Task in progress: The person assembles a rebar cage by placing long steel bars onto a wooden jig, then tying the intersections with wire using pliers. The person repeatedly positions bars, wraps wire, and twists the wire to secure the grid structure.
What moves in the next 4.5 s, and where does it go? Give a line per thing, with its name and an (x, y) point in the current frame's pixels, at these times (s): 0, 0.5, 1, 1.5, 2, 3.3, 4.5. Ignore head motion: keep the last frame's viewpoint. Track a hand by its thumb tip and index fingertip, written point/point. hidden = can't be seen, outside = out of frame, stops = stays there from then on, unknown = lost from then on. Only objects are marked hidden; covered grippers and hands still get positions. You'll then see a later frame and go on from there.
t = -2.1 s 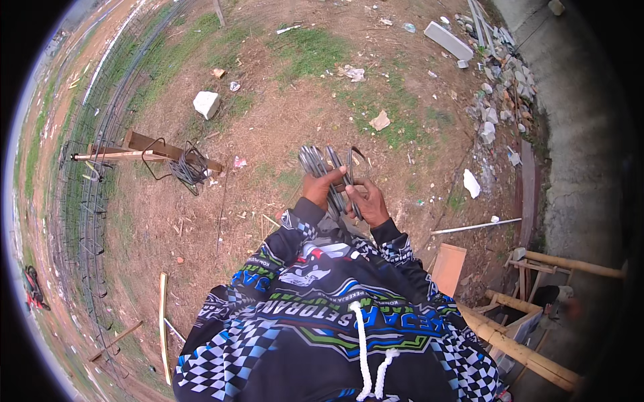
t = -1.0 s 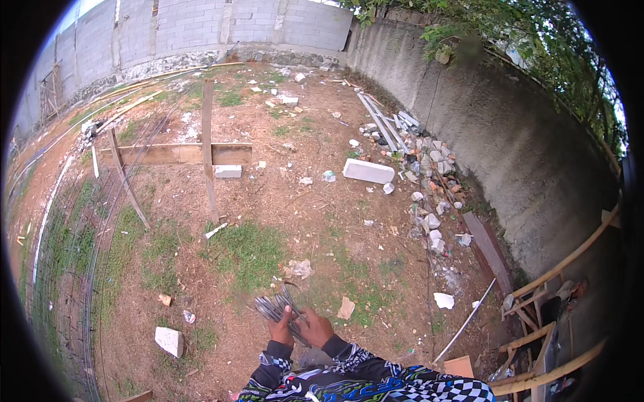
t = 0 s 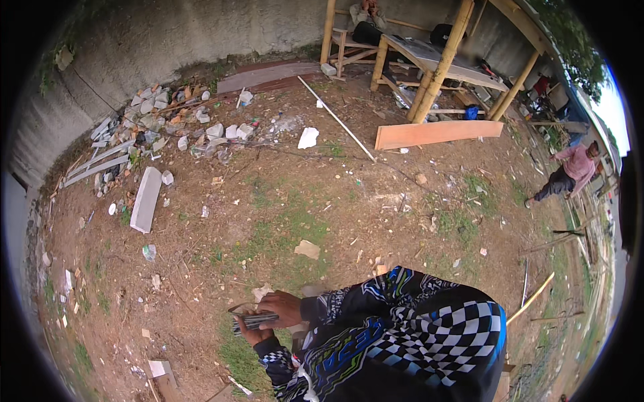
bundle of steel stirrups: (255, 320) (256, 305) (249, 290) (194, 328) (132, 346) (100, 371) hidden
left hand: (233, 317)/(244, 312) (250, 299)/(257, 297) (245, 285)/(249, 282) (190, 324)/(191, 320) (126, 337)/(129, 332) unknown
right hand: (264, 328)/(262, 313) (260, 314)/(271, 306) (261, 315)/(270, 300) (213, 335)/(214, 327) (129, 344)/(134, 346) (98, 371)/(98, 368) unknown

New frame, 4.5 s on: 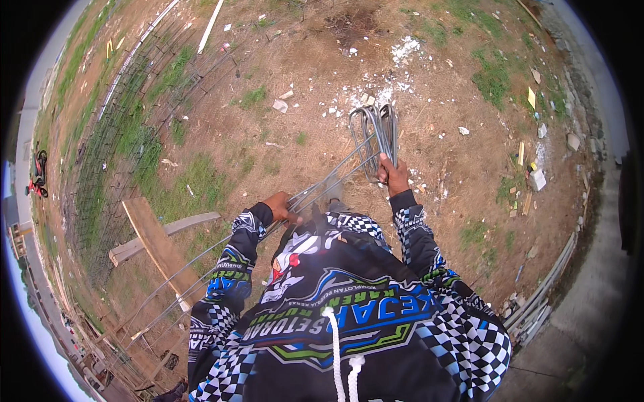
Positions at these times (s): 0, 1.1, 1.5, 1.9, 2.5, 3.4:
bundle of steel stirrups: (376, 139) (264, 206) (198, 257) (194, 271) (188, 279) (190, 257)
bunch of long steel bars: (186, 281) (179, 305) (163, 325) (163, 325) (163, 325) (161, 316)
left hand: (299, 221)/(295, 214) (265, 245)/(238, 237) (251, 323)/(242, 321) (274, 337)/(272, 338) (199, 303)/(192, 309) (200, 271)/(176, 268)
right hand: (382, 155)/(381, 165) (268, 236)/(276, 239) (197, 274)/(208, 275) (206, 301)/(208, 285) (209, 300)/(212, 287) (234, 257)/(203, 243)

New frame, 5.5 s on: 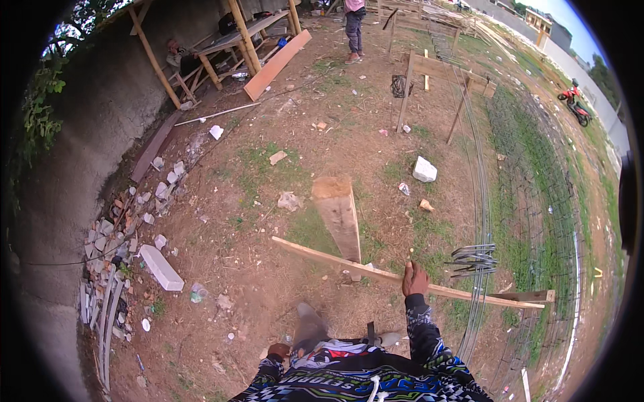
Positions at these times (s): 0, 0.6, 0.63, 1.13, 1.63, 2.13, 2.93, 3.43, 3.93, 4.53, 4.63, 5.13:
long wooden plank: (408, 281) (402, 274) (397, 271) (370, 276) (480, 138) stops
rectangular steel stirrup: hidden hidden hidden hidden hidden hidden hidden (467, 180) (462, 115) (460, 122) (458, 114) (448, 80)
rectangular steel stirrup: hidden hidden hidden hidden hidden hidden hidden (466, 177) (462, 144) stops
left hand: (288, 350)/(288, 349) (239, 333)/(239, 331) (239, 331)/(238, 329) (234, 261)/(233, 259) (215, 241)/(215, 238) (266, 153)/(266, 157) (322, 146)/(321, 149) (381, 124)/(380, 127) (455, 121)/(454, 120) (453, 117)/(451, 116) (450, 108)/(447, 108) (441, 78)/(439, 78)
right hand: (407, 267)/(414, 265) (417, 258)/(422, 266) (416, 258)/(422, 265) (416, 279)/(429, 280) (309, 326)/(316, 327) (293, 253)/(291, 258) (456, 277)/(456, 292) (452, 169)/(450, 176) (445, 139)/(444, 145) (454, 138)/(453, 145) stops

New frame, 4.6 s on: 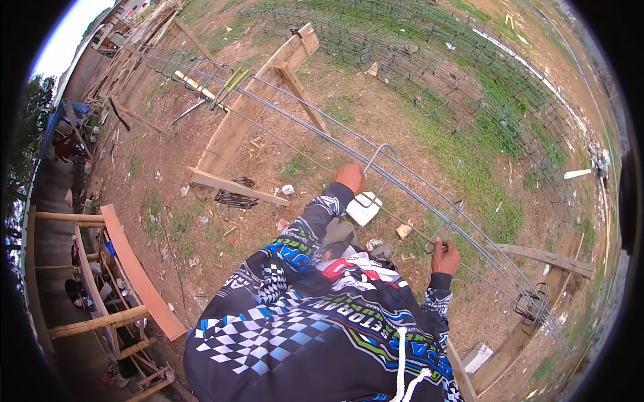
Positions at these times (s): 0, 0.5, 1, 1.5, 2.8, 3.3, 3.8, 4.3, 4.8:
rectangular steel stirrup: (377, 166) (282, 111) (282, 120) (283, 118) (269, 112) stops
rectangular steel stirrup: (446, 226) (444, 223) (451, 229) (451, 229) (441, 223) (410, 202) (328, 143) stops
left hand: (364, 176)/(357, 176) (274, 124)/(269, 125) (265, 133)/(254, 101) (267, 133)/(264, 117) (308, 165)/(294, 123) (307, 165)/(295, 122) unknown
right hand: (438, 240)/(441, 246) (437, 230)/(440, 241) (445, 236)/(449, 246) (446, 238)/(450, 247) (433, 230)/(439, 237) (401, 203)/(405, 212) (316, 153)/(321, 163) (315, 151)/(320, 163) (401, 231)/(404, 231)

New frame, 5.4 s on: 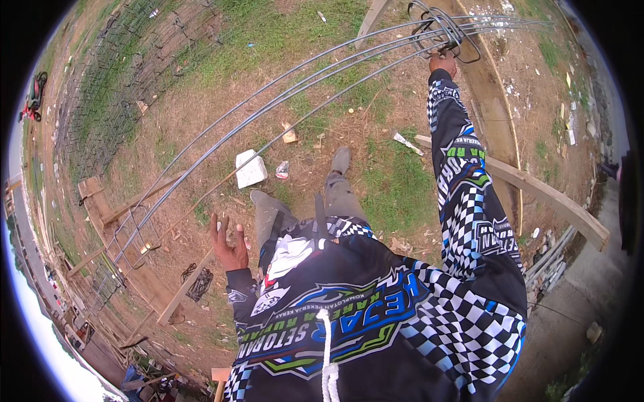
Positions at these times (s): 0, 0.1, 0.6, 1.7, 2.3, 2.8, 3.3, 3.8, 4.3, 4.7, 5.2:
rectangular steel stirrup: hidden (426, 36) (381, 30) (222, 157) (177, 189) (176, 199) stops
rectangular steel stirrup: hidden hidden hidden hidden hidden hidden (434, 39) (361, 62) (327, 66) (265, 117) (216, 152)
left hand: (239, 228)/(227, 219) (239, 235)/(229, 227) (230, 226)/(202, 226) (195, 217)/(157, 213) (196, 217)/(156, 213) (188, 222)/(157, 218) (170, 206)/(152, 209) (252, 172)/(210, 168) (240, 182)/(190, 176) unknown
right hand: (433, 52)/(438, 51) (431, 50)/(434, 51) (396, 40)/(401, 30) (228, 173)/(230, 169) (181, 214)/(183, 207) (225, 143)/(227, 136) (443, 47)/(449, 48) (363, 99)/(372, 99) (338, 74)/(352, 79) (269, 132)/(281, 137) (219, 166)/(232, 172)

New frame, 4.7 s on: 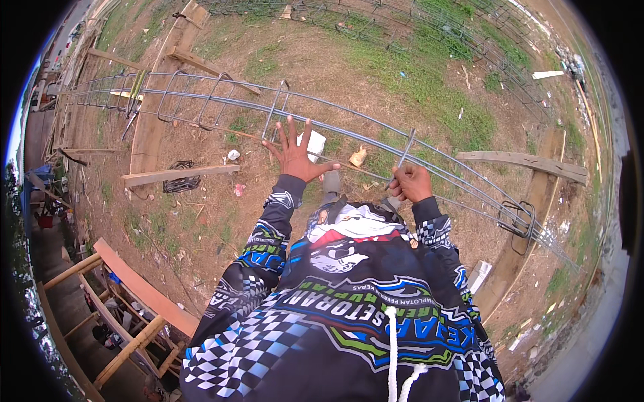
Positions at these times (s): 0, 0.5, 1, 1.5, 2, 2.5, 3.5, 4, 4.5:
long wooden plank: (523, 231) (523, 231) (523, 231) (523, 231) (523, 231) (543, 230) (552, 251) stops
rectangular steel stirrup: (404, 158) (354, 135) (349, 140) stops
right hand: (395, 168)/(395, 179) (343, 145)/(343, 158) (377, 173)/(376, 177) (516, 233)/(521, 235) (514, 229)/(522, 232) (540, 203)/(543, 208) (521, 222)/(525, 222) (522, 221)/(526, 219) (520, 217)/(518, 216)

